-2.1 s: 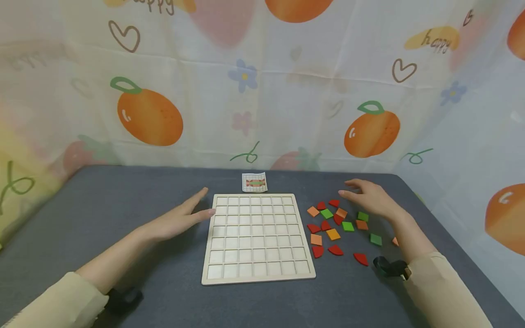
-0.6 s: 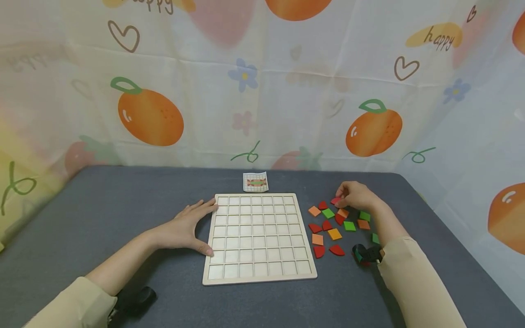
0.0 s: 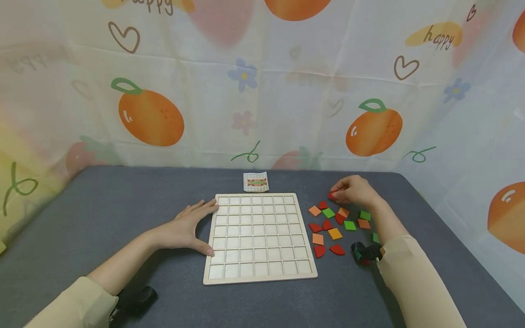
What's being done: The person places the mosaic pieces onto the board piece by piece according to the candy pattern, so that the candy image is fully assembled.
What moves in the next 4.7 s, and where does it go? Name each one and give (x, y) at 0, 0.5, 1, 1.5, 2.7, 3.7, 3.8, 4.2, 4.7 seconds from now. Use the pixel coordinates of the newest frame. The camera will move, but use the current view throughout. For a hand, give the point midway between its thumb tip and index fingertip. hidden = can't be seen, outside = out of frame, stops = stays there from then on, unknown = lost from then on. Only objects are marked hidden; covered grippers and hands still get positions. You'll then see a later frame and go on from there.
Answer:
red quarter-circle tile: (333, 196) (313, 193) (297, 204) (293, 213) (294, 219) stops
right hand: (326, 193) (307, 190) (292, 200) (287, 209) (287, 214) (295, 204) (297, 202) (306, 201) (308, 207)

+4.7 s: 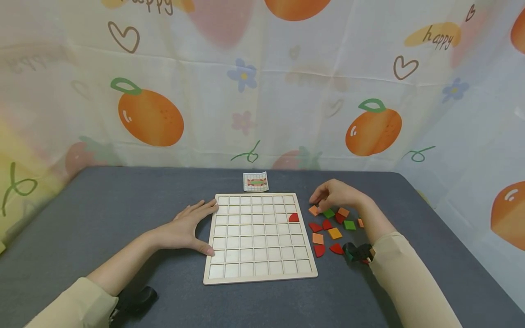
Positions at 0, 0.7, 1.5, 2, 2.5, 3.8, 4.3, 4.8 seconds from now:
orange square tile: (314, 210) (314, 210) (314, 208) (316, 208) (314, 206) (297, 220) (296, 225) (296, 227)
right hand: (308, 206) (307, 211) (308, 211) (308, 209) (307, 207) (291, 216) (289, 221) (288, 222)

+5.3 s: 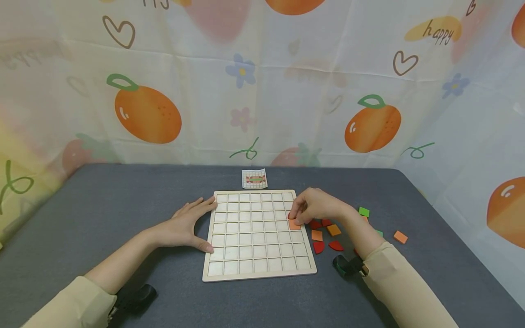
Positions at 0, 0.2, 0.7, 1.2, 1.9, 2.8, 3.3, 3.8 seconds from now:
right hand: (288, 221) (288, 221) (295, 216) (320, 205) (318, 200) (313, 201) stops

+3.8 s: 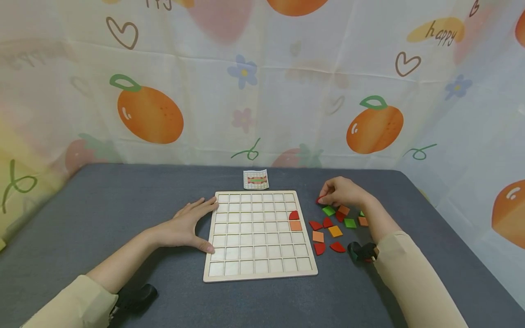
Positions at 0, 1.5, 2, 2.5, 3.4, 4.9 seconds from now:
red quarter-circle tile: (320, 200) (297, 235) stops
right hand: (315, 201) (290, 230) (290, 230) (290, 231) (290, 221) (331, 213)

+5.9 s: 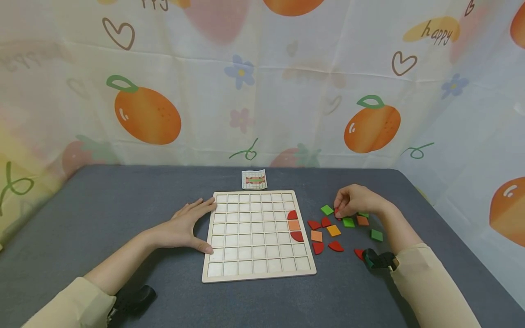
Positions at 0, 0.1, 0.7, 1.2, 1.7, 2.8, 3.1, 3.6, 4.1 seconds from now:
red quarter-circle tile: (338, 213) (338, 213) (332, 207) (314, 207) (300, 218) (282, 236) stops
right hand: (330, 213) (330, 213) (326, 207) (304, 204) (292, 213) (280, 233) (279, 233) (279, 233) (280, 220)

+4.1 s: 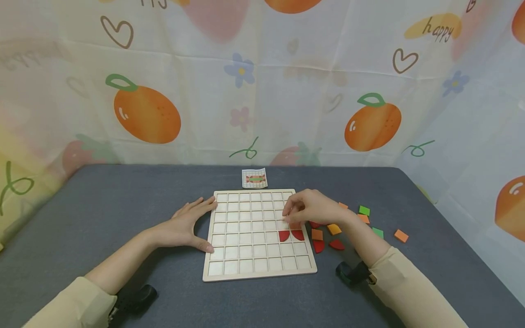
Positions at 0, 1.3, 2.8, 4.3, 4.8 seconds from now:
red quarter-circle tile: (326, 221) (326, 221) (326, 220) (307, 205) (289, 204)
right hand: (281, 218) (311, 194) (320, 220) (296, 203) (282, 202)

